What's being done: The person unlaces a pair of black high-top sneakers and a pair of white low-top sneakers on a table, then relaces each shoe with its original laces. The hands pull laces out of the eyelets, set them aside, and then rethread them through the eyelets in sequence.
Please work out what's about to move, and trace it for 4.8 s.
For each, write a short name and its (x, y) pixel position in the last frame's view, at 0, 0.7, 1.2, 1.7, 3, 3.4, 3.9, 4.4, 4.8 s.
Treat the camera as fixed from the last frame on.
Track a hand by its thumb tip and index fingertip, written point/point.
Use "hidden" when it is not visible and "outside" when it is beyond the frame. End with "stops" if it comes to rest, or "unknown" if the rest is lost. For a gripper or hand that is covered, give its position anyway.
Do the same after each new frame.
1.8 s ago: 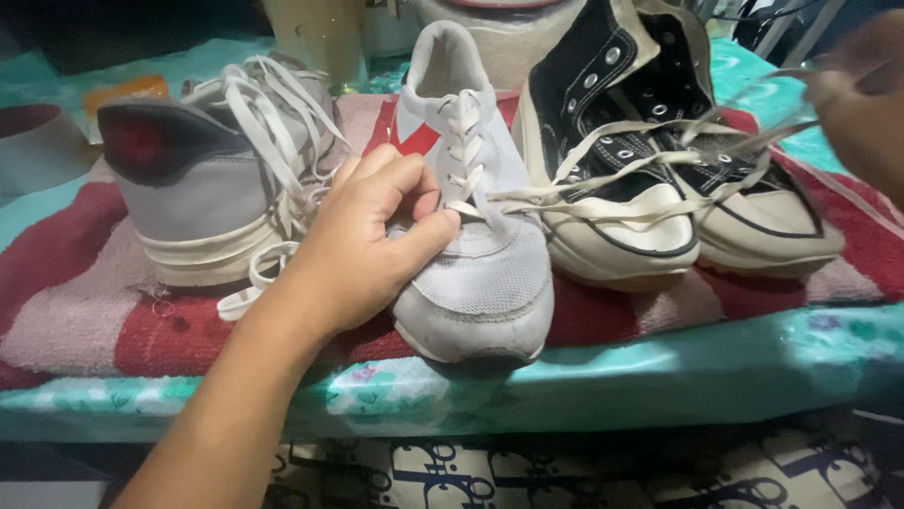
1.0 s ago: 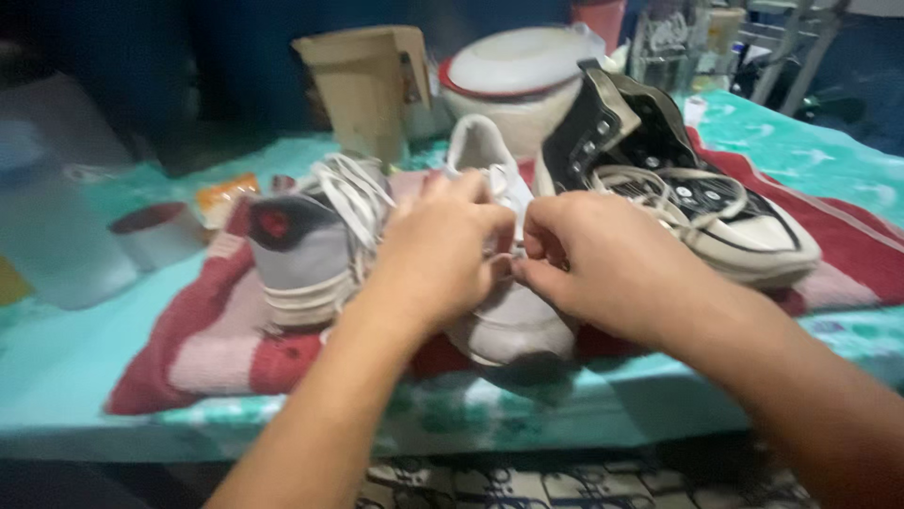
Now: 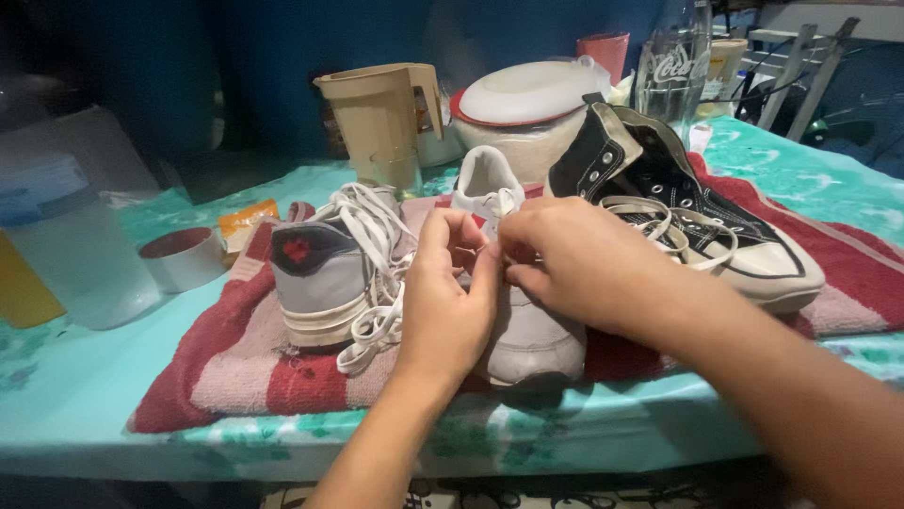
white low-top sneaker with red stripe: (520, 290) (514, 280) (512, 280) (512, 280) (512, 281) (514, 274) (509, 275) stops
white shoelace: (494, 233) (486, 230) (481, 193) (504, 204) (515, 241) (515, 241) (506, 238) (506, 231) (514, 231)
left hand: (499, 249)/(480, 240) (467, 193)/(471, 194) (489, 220)/(497, 203) (504, 219)/(501, 208) (508, 295)/(477, 264) (511, 280)/(466, 259) (491, 261)/(459, 266) (498, 257)/(470, 265) (490, 253)/(474, 255)
right hand: (516, 275)/(516, 256) (508, 269)/(522, 257) (494, 193)/(494, 184) (513, 227)/(513, 219) (520, 271)/(545, 247) (524, 247)/(540, 234) (529, 253)/(549, 245) (543, 220)/(550, 207) (515, 237)/(521, 206)

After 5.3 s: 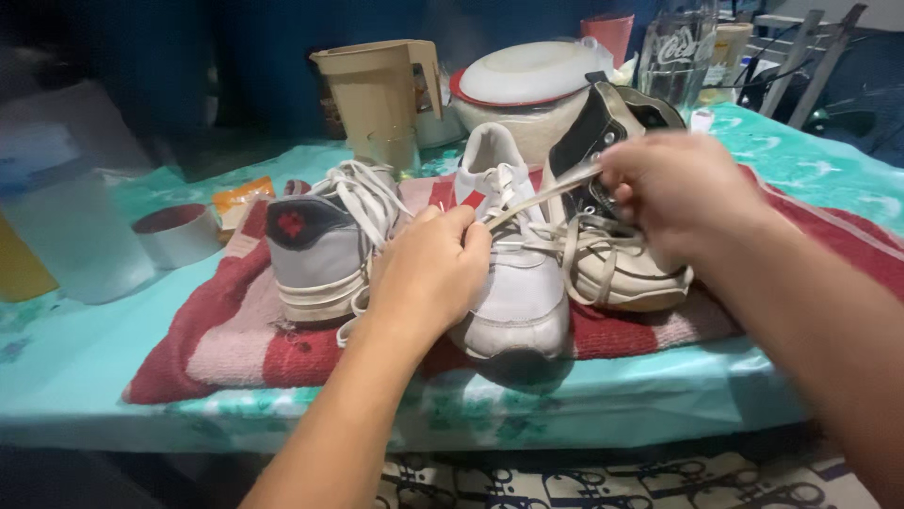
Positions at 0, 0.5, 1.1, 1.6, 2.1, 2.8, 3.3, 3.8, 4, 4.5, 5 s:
white shoelace: (534, 205) (494, 214) (504, 209) (554, 208) (546, 231) (505, 213) (481, 204) (483, 195) (477, 206) (512, 210) (469, 220)
left hand: (476, 224)/(472, 234) (475, 229)/(473, 236) (471, 229)/(472, 236) (468, 228)/(466, 234) (497, 223)/(490, 211) (493, 239)/(489, 219) (420, 187)/(414, 154) (427, 174)/(417, 168) (403, 171)/(395, 149) (501, 221)/(494, 211) (382, 154)/(372, 114)
right hand: (603, 151)/(608, 154) (504, 227)/(508, 216) (538, 203)/(535, 181) (721, 120)/(736, 111) (556, 197)/(575, 184) (506, 243)/(539, 237) (517, 232)/(545, 236) (519, 232)/(543, 231) (519, 230)/(540, 230) (517, 228)/(537, 243) (525, 229)/(543, 237)

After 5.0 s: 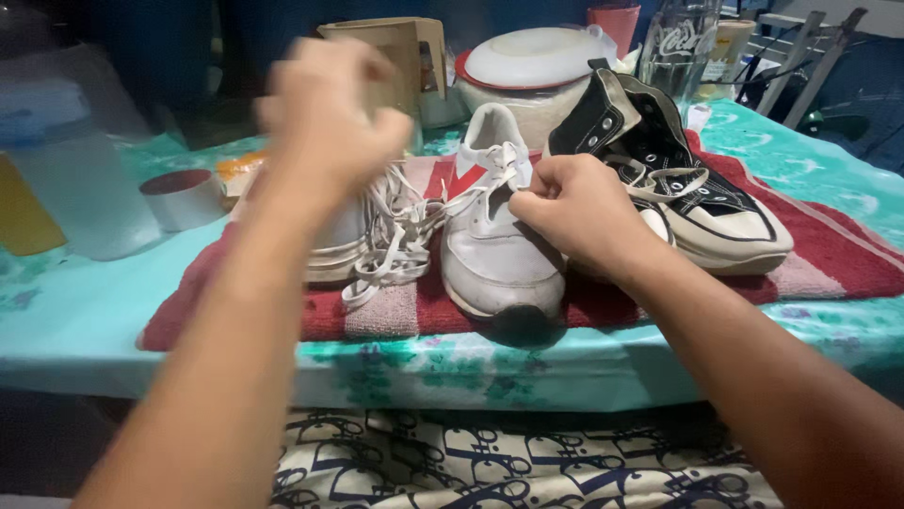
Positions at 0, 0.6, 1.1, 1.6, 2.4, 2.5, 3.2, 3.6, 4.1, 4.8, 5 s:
white shoelace: (466, 191) (506, 167) (492, 168) (500, 165) (485, 177) (484, 177) (497, 164) (521, 159) (557, 180) (515, 183) (510, 182)
left hand: (383, 121)/(374, 79) (483, 189)/(473, 163) (462, 192)/(441, 189) (468, 186)/(451, 183) (470, 185)/(452, 191) (471, 185)/(453, 191) (469, 183)/(451, 187) (467, 182)/(454, 179) (482, 190)/(480, 159) (500, 198)/(493, 173) (500, 182)/(492, 170)
right hand: (520, 203)/(537, 212) (514, 193)/(542, 190) (522, 179)/(545, 175) (540, 151)/(548, 149) (483, 185)/(494, 176) (487, 184)/(499, 174) (520, 166)/(536, 135) (600, 127)/(608, 127) (737, 95)/(748, 99) (508, 212)/(541, 221) (504, 210)/(539, 224)

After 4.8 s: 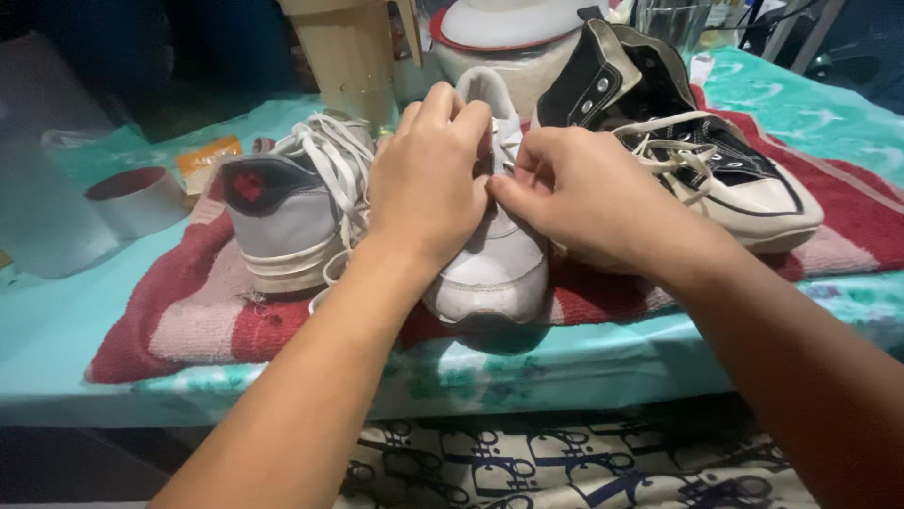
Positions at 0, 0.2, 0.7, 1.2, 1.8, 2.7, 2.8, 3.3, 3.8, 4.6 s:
white shoelace: (501, 153) (496, 152) (483, 131) (508, 147) (514, 152) (509, 140) (470, 128) (510, 142) (469, 129) (503, 134)
left hand: (484, 170)/(475, 141) (484, 152)/(474, 138) (448, 100)/(440, 102) (506, 137)/(486, 145) (503, 204)/(493, 180) (476, 136)/(469, 138) (400, 82)/(390, 93) (495, 158)/(490, 116) (388, 101)/(399, 101) (496, 178)/(471, 132)
right hand: (493, 187)/(532, 196) (489, 185)/(529, 199) (509, 184)/(543, 184) (522, 179)/(552, 178) (528, 174)/(554, 179) (529, 173)/(551, 176) (530, 171)/(550, 176) (527, 175)/(553, 183) (530, 174)/(550, 177) (514, 155)/(546, 155)

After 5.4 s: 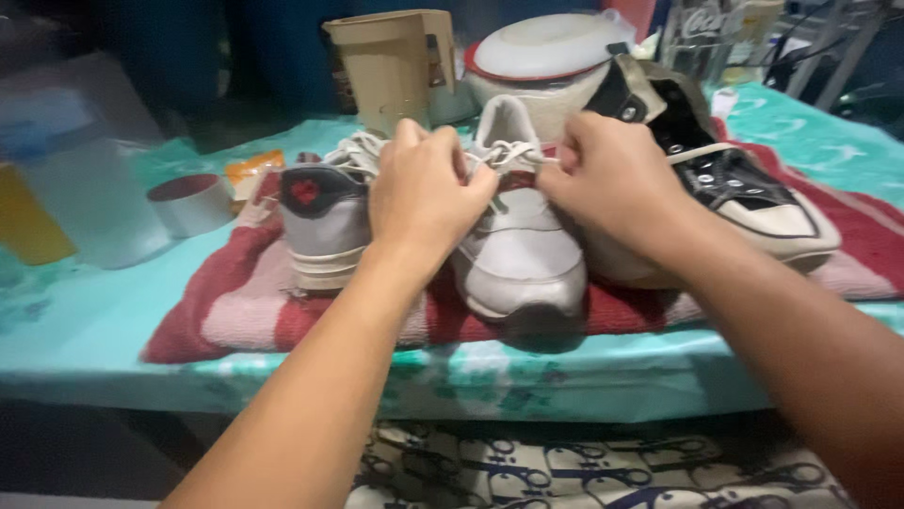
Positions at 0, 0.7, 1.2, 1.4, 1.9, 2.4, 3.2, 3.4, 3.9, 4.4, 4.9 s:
white low-top sneaker with red stripe: (517, 219) (512, 231) (508, 234) (508, 229) (507, 234) (514, 228) (510, 233) (523, 232) (531, 232) (522, 232) (513, 228)
white shoelace: (511, 156) (528, 156) (494, 154) (513, 146) (495, 157) (535, 154) (528, 153) (507, 150) (533, 152) (491, 147) (502, 152)
left hand: (481, 171)/(457, 175) (478, 167)/(465, 175) (485, 169)/(470, 179) (475, 167)/(464, 179) (480, 166)/(467, 175) (478, 164)/(466, 176) (500, 154)/(494, 142) (470, 132)/(461, 137) (515, 170)/(516, 157) (423, 116)/(419, 117) (448, 99)/(420, 79)
right hand: (543, 170)/(571, 161) (577, 154)/(586, 155) (505, 174)/(504, 157) (570, 129)/(579, 118) (507, 175)/(513, 158) (597, 129)/(613, 119) (560, 173)/(593, 172) (534, 193)/(556, 196) (548, 187)/(568, 200) stops

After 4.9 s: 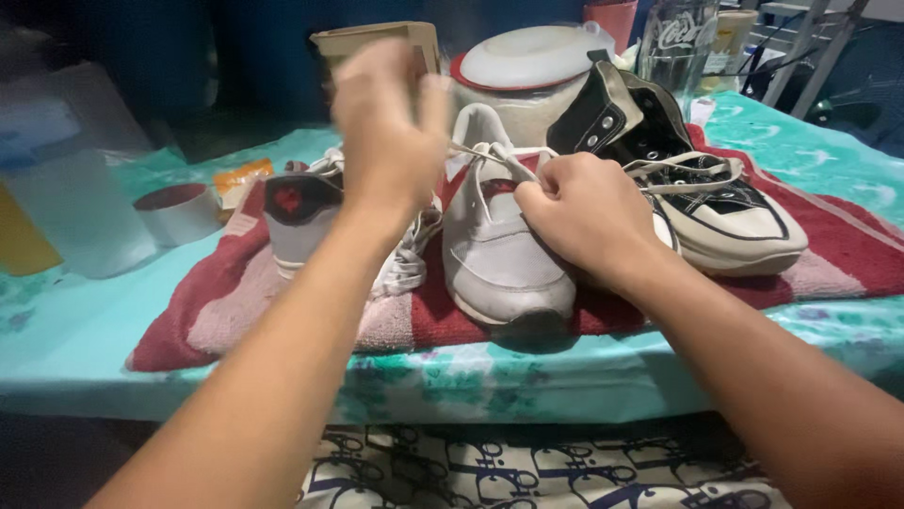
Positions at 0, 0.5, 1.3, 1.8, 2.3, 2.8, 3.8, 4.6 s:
white low-top sneaker with red stripe: (499, 229) (494, 229) (502, 231) (497, 229) (504, 218) (488, 212) (492, 223) (489, 222)
white shoelace: (487, 156) (479, 153) (503, 152) (465, 155) (490, 151) (490, 151) (514, 141) (488, 131)
left hand: (434, 103)/(407, 84) (437, 126)/(431, 121) (488, 156)/(477, 151) (426, 139)/(395, 97) (465, 161)/(435, 96) (434, 167)/(417, 147) (496, 140)/(492, 132) (455, 157)/(442, 151)
right hand: (528, 188)/(544, 204) (520, 184)/(517, 207) (520, 184)/(518, 217) (520, 185)/(515, 216) (520, 161)/(545, 167) (535, 168)/(557, 188) (524, 162)/(542, 162) (529, 118)/(528, 118)

